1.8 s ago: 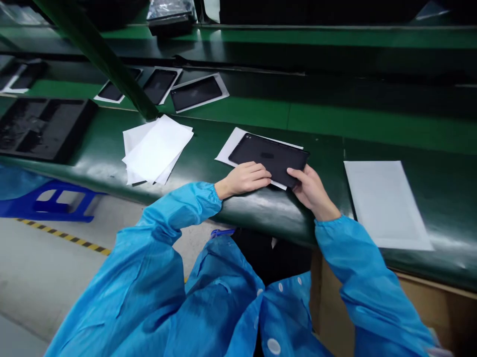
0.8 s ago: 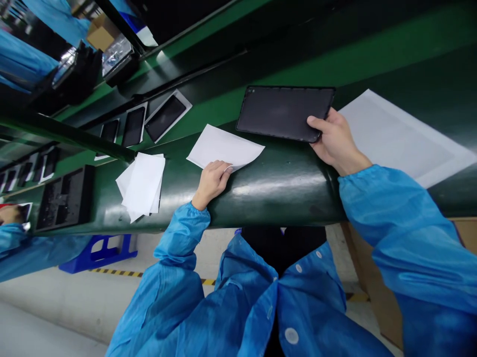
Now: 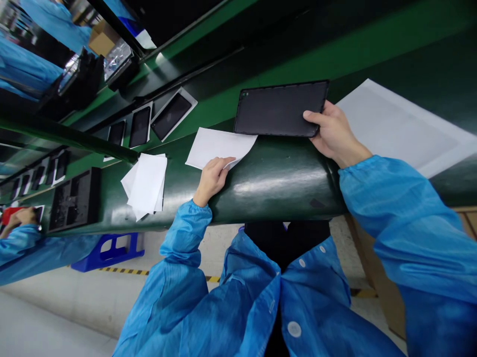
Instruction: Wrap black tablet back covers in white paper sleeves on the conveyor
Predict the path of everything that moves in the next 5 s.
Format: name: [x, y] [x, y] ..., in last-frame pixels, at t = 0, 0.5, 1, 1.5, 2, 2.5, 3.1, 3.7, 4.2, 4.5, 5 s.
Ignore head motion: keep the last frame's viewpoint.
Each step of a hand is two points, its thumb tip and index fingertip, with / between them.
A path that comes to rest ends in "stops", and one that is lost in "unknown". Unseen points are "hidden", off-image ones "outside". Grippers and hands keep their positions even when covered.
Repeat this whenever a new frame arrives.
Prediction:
black tablet back cover: [281, 109] [282, 111] [276, 109] [276, 105] [273, 108] [273, 110] [276, 113] [289, 108] [275, 121] [270, 128] [263, 142]
white paper sleeve: [220, 148] [223, 153] [166, 147] [249, 164] [216, 166] [220, 168] [210, 170] [211, 155] [212, 155] [209, 155] [213, 151]
left hand: [229, 166]/[236, 161] [195, 158]/[189, 155] [133, 172]/[147, 169] [243, 192]/[241, 199] [233, 180]/[227, 188] [239, 190]/[237, 188] [229, 162]/[227, 164] [232, 147]/[231, 150] [232, 147]/[232, 151] [230, 146]/[228, 151] [243, 153]/[242, 158]
right hand: [295, 115]/[304, 102] [294, 115]/[303, 103] [291, 113]/[302, 102] [295, 111]/[301, 100] [298, 111]/[297, 102] [298, 111]/[295, 102] [298, 113]/[304, 102] [309, 117]/[315, 105] [291, 126]/[298, 112] [284, 131]/[292, 115] [268, 152]/[270, 127]

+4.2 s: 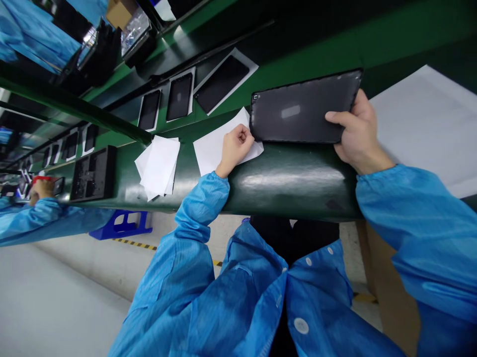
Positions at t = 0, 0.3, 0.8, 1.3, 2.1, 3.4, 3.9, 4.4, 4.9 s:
black tablet back cover: [302, 109] [296, 116] [285, 132] [285, 135] hidden hidden hidden hidden hidden
white paper sleeve: [226, 143] [223, 142] [228, 138] [237, 140] [279, 128] [432, 129] stops
black tablet back cover: [221, 83] [221, 83] [221, 83] [221, 83] [221, 83] [273, 85] [269, 188] [277, 223] [297, 238]
white paper sleeve: [227, 83] [227, 83] [227, 83] [227, 83] [227, 83] [285, 84] [270, 185] [287, 215] [311, 228]
left hand: [248, 136]/[247, 139] [246, 135]/[244, 139] [260, 143]/[258, 148] [271, 138]/[264, 148] [250, 135]/[249, 138] [250, 114]/[248, 112] [243, 217]/[232, 203] [236, 212]/[237, 212] [235, 187]/[232, 198]
right hand: [320, 116]/[331, 101] [312, 121]/[323, 103] [290, 144]/[295, 116] [299, 153]/[285, 138] [294, 135]/[297, 133] [396, 163]/[404, 163] [283, 193]/[291, 175] [310, 222]/[327, 204] [310, 221]/[310, 208]

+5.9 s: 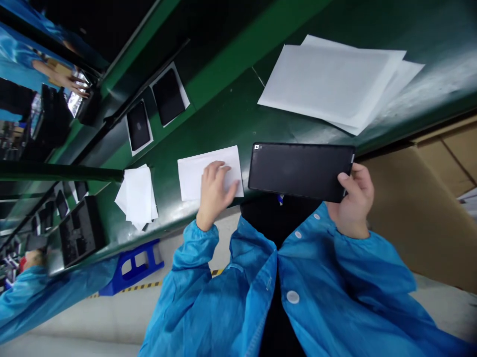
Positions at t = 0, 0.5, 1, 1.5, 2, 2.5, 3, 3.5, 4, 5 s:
black tablet back cover: [300, 172] [302, 170] [298, 172] [298, 171] [291, 171] [292, 173] [290, 175] [296, 179] [300, 180] [264, 193]
white paper sleeve: [209, 174] [211, 173] [207, 178] [201, 178] [196, 178] [206, 177] [208, 182] [209, 178] [204, 186] [198, 190]
left hand: [231, 180]/[228, 171] [233, 181]/[236, 181] [229, 177]/[231, 179] unknown
right hand: [338, 173]/[344, 167] [341, 174]/[344, 170] [336, 177]/[340, 174] [340, 177]/[339, 176] [334, 172]/[334, 175] [334, 178]/[334, 177] [331, 181]/[332, 179] [333, 183]/[336, 179] [331, 187]/[336, 180] [285, 217]/[295, 193]

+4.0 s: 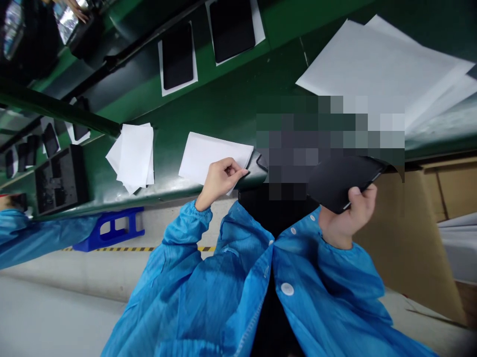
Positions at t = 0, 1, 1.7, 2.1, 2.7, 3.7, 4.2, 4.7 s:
black tablet back cover: [326, 174] [284, 178] hidden hidden hidden hidden hidden hidden
white paper sleeve: [215, 160] [207, 162] [248, 178] [310, 161] [406, 89] [402, 80] stops
black tablet back cover: [233, 27] [233, 27] [233, 27] [233, 27] outside outside outside [279, 121]
white paper sleeve: [236, 27] [236, 27] [236, 27] [236, 27] outside outside [304, 1] [285, 118]
left hand: [247, 169]/[238, 175] [231, 159]/[229, 165] [272, 207]/[267, 212] [280, 141]/[275, 141] [248, 59]/[258, 32] [267, 33]/[267, 28] [256, 50]/[260, 42] [240, 174]/[244, 177]
right hand: [351, 189]/[356, 183] [291, 208]/[306, 188] [260, 214]/[265, 204] [306, 197]/[311, 195] [420, 128]/[437, 121] [392, 149]/[401, 148] [368, 152]/[370, 152] [278, 159]/[282, 153]

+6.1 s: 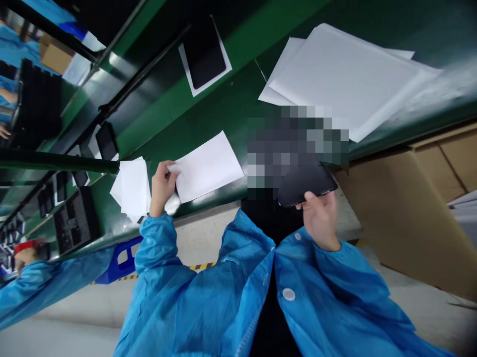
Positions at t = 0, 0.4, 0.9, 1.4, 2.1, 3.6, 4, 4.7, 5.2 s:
black tablet back cover: [294, 169] [292, 165] [291, 162] [294, 163] [291, 165] [278, 195] hidden hidden hidden
white paper sleeve: [209, 167] [209, 154] [211, 152] [211, 154] [211, 156] [241, 166] [256, 172] [371, 77] [357, 76]
black tablet back cover: [204, 53] [204, 53] [204, 53] [204, 53] [204, 53] [204, 53] [204, 53] [204, 53] outside
white paper sleeve: [206, 58] [206, 58] [206, 58] [206, 58] [206, 58] [206, 58] [206, 58] [206, 58] outside
left hand: [180, 168]/[175, 165] [199, 158]/[197, 150] [239, 166]/[237, 164] [234, 162]/[234, 167] [231, 164]/[232, 168] [255, 196]/[255, 199] [275, 209]/[274, 212] [239, 72]/[238, 47] [260, 32]/[258, 20]
right hand: [302, 190]/[309, 187] [293, 191]/[294, 190] [296, 189]/[297, 187] [300, 187]/[300, 178] [300, 188]/[301, 176] [269, 207]/[268, 201] [268, 202]/[269, 207] [390, 101]/[379, 116] [409, 108]/[413, 102]

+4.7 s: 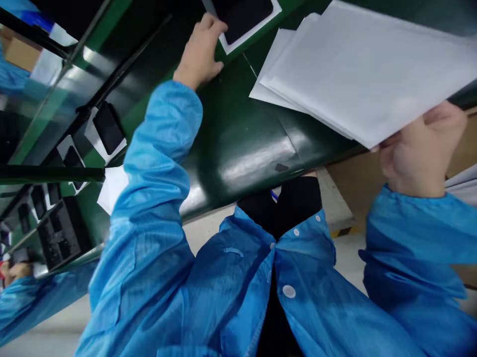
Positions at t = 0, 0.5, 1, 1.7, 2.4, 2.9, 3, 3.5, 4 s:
white paper sleeve: [365, 71] [349, 70] [350, 76] stops
black tablet back cover: [242, 14] outside [234, 138] [267, 166] [294, 167] [304, 165] [304, 167] [306, 169] [303, 172]
white paper sleeve: [244, 20] outside [237, 140] [211, 174] [210, 175] [214, 171] [215, 170] [212, 170] [209, 169]
left hand: [228, 68]/[225, 40] [248, 23]/[245, 10] [220, 178]/[225, 171] [179, 189]/[189, 189] [239, 191]/[236, 181] [242, 195]/[242, 191] [240, 193]/[241, 193] [234, 187]/[233, 192] [234, 186]/[233, 186]
right hand: [385, 96]/[374, 112] [402, 102]/[406, 96] [263, 156]/[260, 151] [291, 175]/[296, 164] [309, 190]/[312, 186] [324, 189]/[327, 180] [324, 189]/[327, 181] [325, 191]/[326, 190] [322, 191]/[324, 192]

